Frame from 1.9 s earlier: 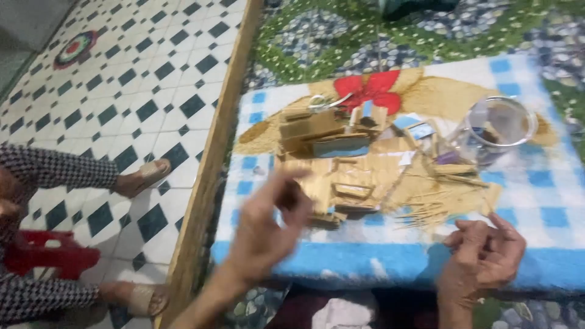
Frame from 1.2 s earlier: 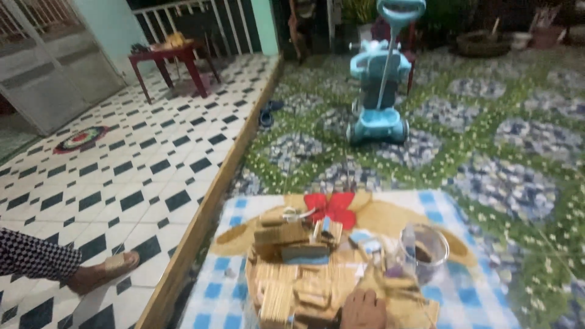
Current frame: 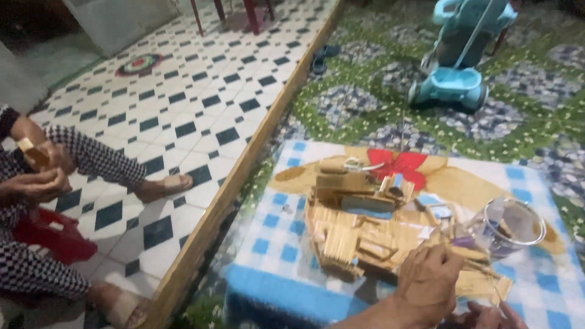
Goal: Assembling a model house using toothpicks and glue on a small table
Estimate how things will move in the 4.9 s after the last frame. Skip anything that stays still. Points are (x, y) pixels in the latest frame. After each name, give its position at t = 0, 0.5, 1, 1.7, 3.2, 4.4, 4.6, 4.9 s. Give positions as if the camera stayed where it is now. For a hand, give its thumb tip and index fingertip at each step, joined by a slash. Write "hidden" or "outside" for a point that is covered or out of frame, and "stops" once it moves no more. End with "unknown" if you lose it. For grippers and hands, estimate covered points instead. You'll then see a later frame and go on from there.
thin wooden toothpick: hidden hidden hidden hidden hidden (325, 315) (336, 328) outside
left hand: (445, 286)/(456, 268) (458, 264)/(460, 264) (356, 223)/(358, 206) (318, 221)/(319, 214) (329, 226)/(327, 215) (331, 294)/(332, 287) (336, 318)/(337, 312) outside
right hand: (500, 305)/(481, 305) (490, 302)/(499, 306) (488, 299)/(497, 301) (486, 298)/(490, 296) (488, 300)/(496, 295) (431, 306)/(431, 296) outside outside

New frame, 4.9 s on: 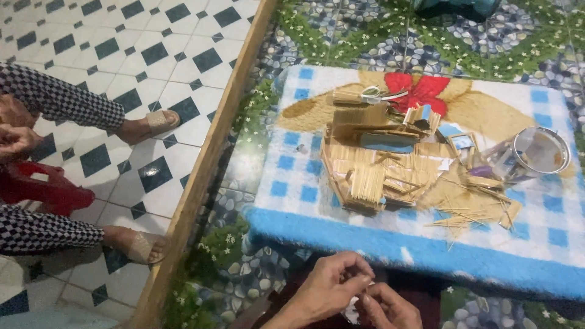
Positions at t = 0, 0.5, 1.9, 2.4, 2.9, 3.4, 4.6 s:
thin wooden toothpick: (367, 286) (377, 282) (457, 252) (459, 257) (441, 241) (390, 207) (381, 180)
left hand: (368, 277)/(371, 280) (300, 246)/(304, 236) (322, 216)/(326, 203) (391, 154)/(400, 146) (302, 174)/(307, 162) (290, 181)/(296, 168) (287, 183)/(292, 169)
right hand: (361, 296)/(361, 302) (371, 290)/(367, 289) (429, 263)/(423, 255) (427, 262)/(424, 256) (437, 251)/(429, 249) (400, 215)/(401, 216) (387, 191)/(387, 188)

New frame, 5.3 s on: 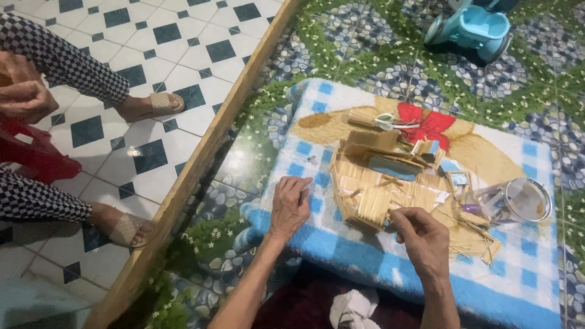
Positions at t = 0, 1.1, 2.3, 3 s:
right hand: (392, 214)/(390, 217) (402, 218)/(406, 213) (389, 219)/(388, 217) (391, 218)/(390, 220)

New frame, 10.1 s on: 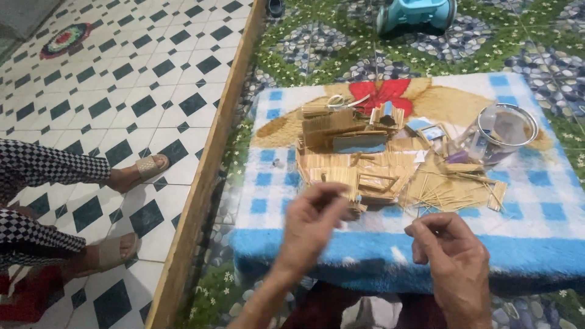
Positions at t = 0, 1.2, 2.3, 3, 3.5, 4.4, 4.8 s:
thin wooden toothpick: (418, 216) (360, 181) (351, 188) (353, 189) (369, 174) (355, 184) (354, 186)
left hand: (345, 202)/(348, 190) (284, 187)/(283, 177) (284, 186)/(283, 176) (280, 184)/(280, 175) (140, 94)/(82, 61) (267, 186)/(246, 166) (267, 186)/(246, 166)
right hand: (413, 224)/(414, 228) (365, 187)/(367, 180) (353, 190)/(350, 187) (355, 189)/(356, 191) (387, 184)/(385, 180) (371, 187)/(360, 184) (367, 188)/(357, 186)

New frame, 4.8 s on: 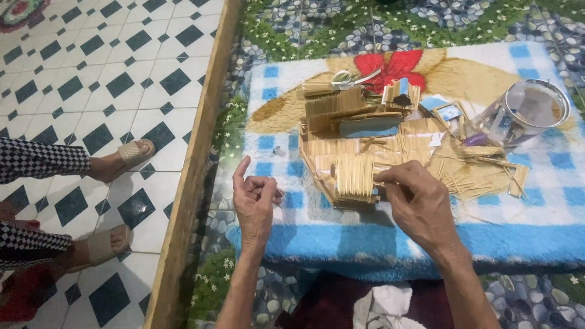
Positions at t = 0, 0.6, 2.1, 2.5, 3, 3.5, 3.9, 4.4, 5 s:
thin wooden toothpick: (374, 180) (373, 179) (370, 205) (420, 209) (388, 235) (386, 264) (366, 265) (390, 204) (374, 179)
left hand: (272, 181)/(247, 159) (272, 181)/(247, 158) (277, 183)/(256, 161) (275, 183)/(261, 165) (379, 234)/(380, 228) (387, 241)/(388, 232) (367, 231)/(372, 226) (323, 193)/(318, 168) (293, 177)/(293, 162)
right hand: (389, 182)/(378, 180) (390, 182)/(376, 179) (378, 221)/(374, 202) (425, 220)/(422, 212) (403, 249)/(397, 247) (386, 259)/(386, 252) (368, 256)/(363, 255) (391, 225)/(384, 224) (382, 177)/(379, 179)

